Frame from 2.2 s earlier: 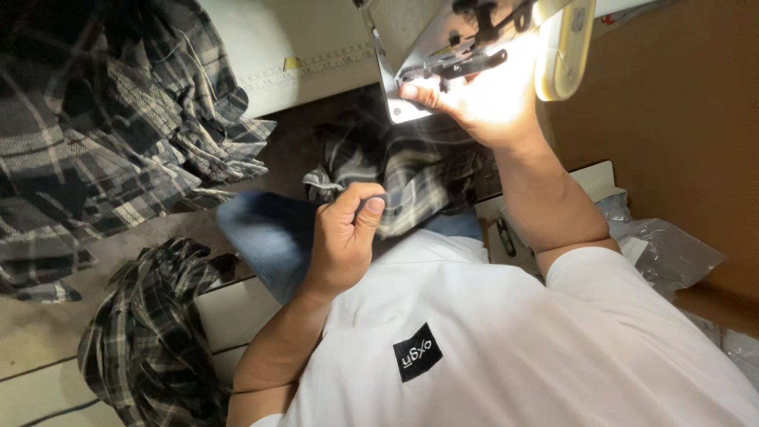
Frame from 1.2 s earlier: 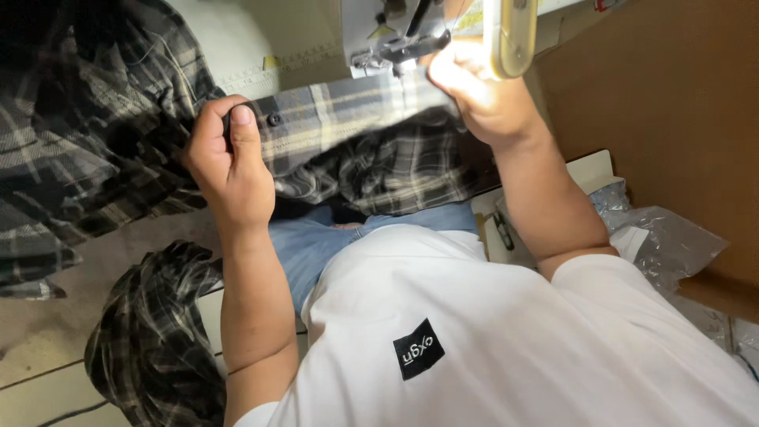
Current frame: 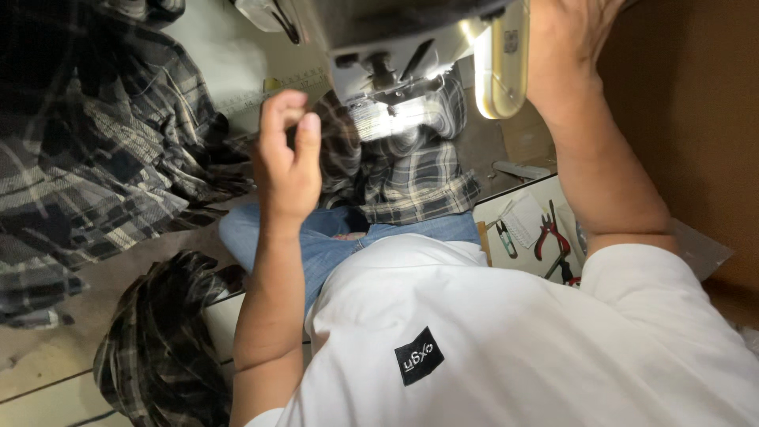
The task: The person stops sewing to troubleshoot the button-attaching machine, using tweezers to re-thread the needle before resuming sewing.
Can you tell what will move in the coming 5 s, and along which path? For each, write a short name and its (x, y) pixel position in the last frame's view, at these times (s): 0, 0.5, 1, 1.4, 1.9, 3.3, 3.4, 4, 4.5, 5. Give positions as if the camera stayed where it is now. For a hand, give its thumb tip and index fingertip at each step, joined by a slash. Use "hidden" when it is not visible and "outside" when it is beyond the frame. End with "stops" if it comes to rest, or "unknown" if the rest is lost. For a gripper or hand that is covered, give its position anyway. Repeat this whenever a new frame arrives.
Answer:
black and grey plaid shirt: (397, 160) (386, 170) (386, 182) (388, 185) (366, 169) (400, 163) (399, 163) (376, 182) (381, 185) (364, 190)
left hand: (310, 123)/(307, 107) (370, 174)/(368, 174) (349, 208)/(359, 206) (347, 200)/(363, 194) (243, 160)/(264, 158) (331, 108)/(334, 94) (341, 97)/(336, 105) (367, 235)/(369, 227) (335, 215)/(346, 207) (270, 215)/(287, 197)
right hand: (549, 7)/(550, 19) (456, 92)/(408, 114) (395, 115)/(395, 90) (373, 106)/(403, 100) (450, 122)/(454, 134) unknown

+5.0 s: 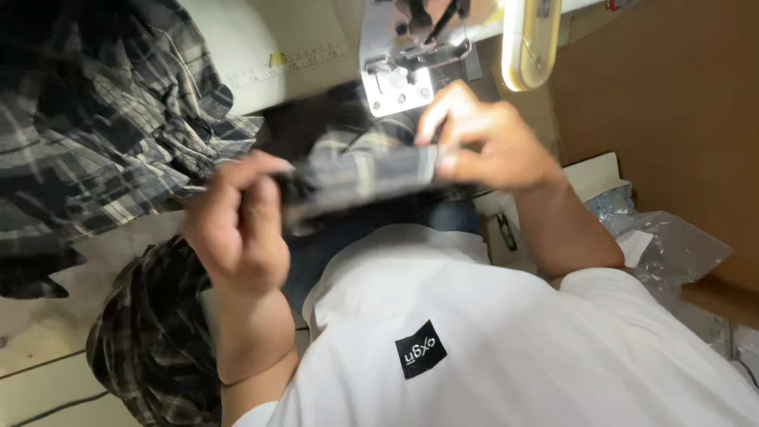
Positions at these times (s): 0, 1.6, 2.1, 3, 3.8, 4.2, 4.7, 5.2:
black and grey plaid shirt: (368, 172) (408, 144) (384, 157) (382, 171) (380, 163) (383, 160) (396, 144) (407, 140)
left hand: (272, 192)/(289, 175) (353, 74)/(346, 81) (339, 188)/(328, 213) (310, 194)/(314, 207) (303, 202)/(317, 201) (301, 194)/(309, 204) (388, 204)/(379, 180) (348, 122)/(353, 134)
right hand: (446, 175)/(455, 175) outside/(559, 16) (460, 100)/(443, 106) (448, 101)/(451, 103) (393, 104)/(394, 86) (390, 107)/(389, 90) (394, 189)/(398, 185) (469, 97)/(468, 93)

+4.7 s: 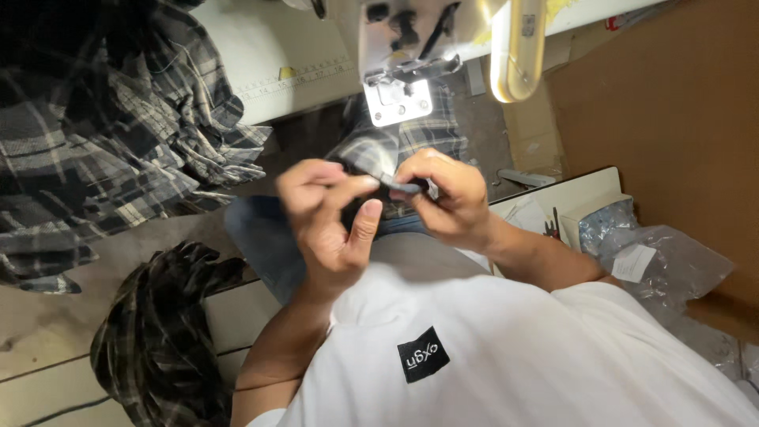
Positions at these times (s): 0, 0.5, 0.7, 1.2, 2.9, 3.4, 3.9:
black and grey plaid shirt: (397, 154) (408, 150) (409, 142) (383, 140) (416, 147) (391, 182) (387, 162)
left hand: (388, 210)/(380, 188) (352, 132)/(356, 143) (351, 97)/(340, 133) (319, 98)/(325, 120) (317, 110)/(322, 116) (458, 264)/(457, 258) (373, 227)/(375, 224)
right hand: (394, 197)/(398, 193) (469, 112)/(467, 107) (477, 75)/(469, 71) (449, 67)/(413, 63) unknown

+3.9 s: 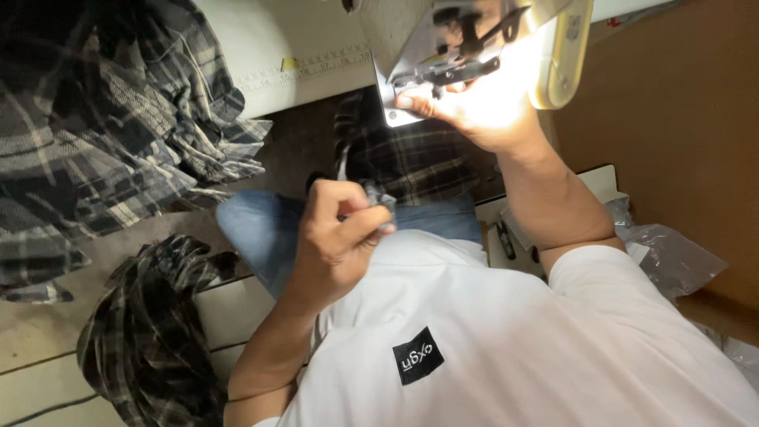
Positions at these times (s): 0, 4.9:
right hand: (405, 102)/(404, 80) (432, 187)/(433, 157)

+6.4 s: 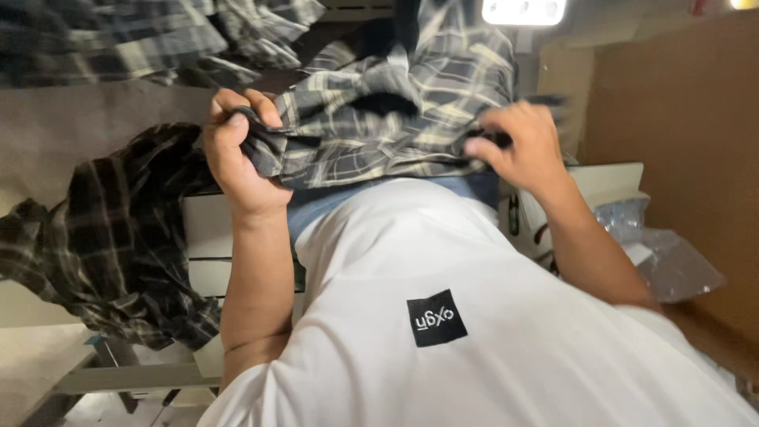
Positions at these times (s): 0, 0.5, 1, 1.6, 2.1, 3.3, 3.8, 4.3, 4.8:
black and grey plaid shirt: (385, 113) (380, 108) (410, 122) (497, 94) (498, 62) (506, 74) (444, 97) (445, 107) (491, 84)
left hand: (239, 125)/(243, 127) (248, 116)/(258, 102) (335, 138)/(331, 114) (511, 101)/(469, 105) outside/(439, 28) outside/(473, 40) (400, 148)/(381, 150) (374, 150)/(370, 141) (470, 118)/(474, 128)
right hand: (468, 153)/(483, 125) (329, 191)/(348, 144) (412, 96)/(449, 119) (531, 55)/(546, 75) outside outside (529, 12)/outside (482, 13)/(540, 5) (539, 126)/(516, 138)

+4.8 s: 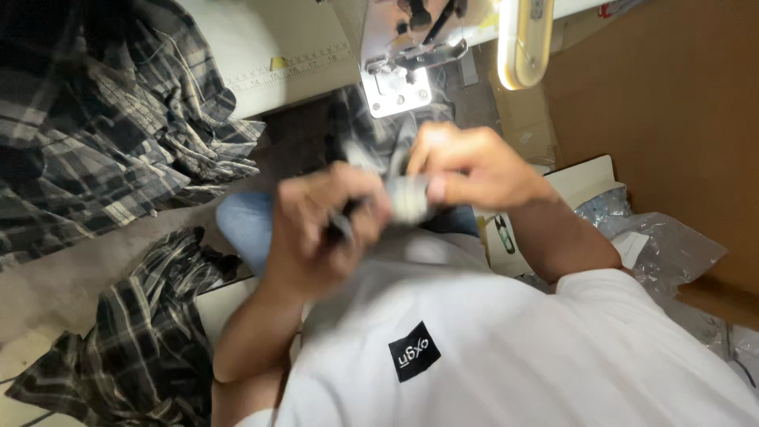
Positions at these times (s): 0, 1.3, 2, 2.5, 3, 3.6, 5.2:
black and grey plaid shirt: (391, 172) (407, 150) (394, 167) (388, 171) (398, 179) (374, 172) (411, 146)
left hand: (377, 208)/(387, 211) (379, 102)/(341, 79) (389, 187)/(370, 178) (360, 211)/(352, 208) (359, 215)/(355, 213) (253, 169)/(248, 168) (314, 109)/(298, 91)
right hand: (439, 195)/(436, 200) (553, 4)/outside (422, 125)/(429, 118) (402, 105)/(416, 78) (389, 92)/(441, 41) (452, 131)/(451, 146) unknown

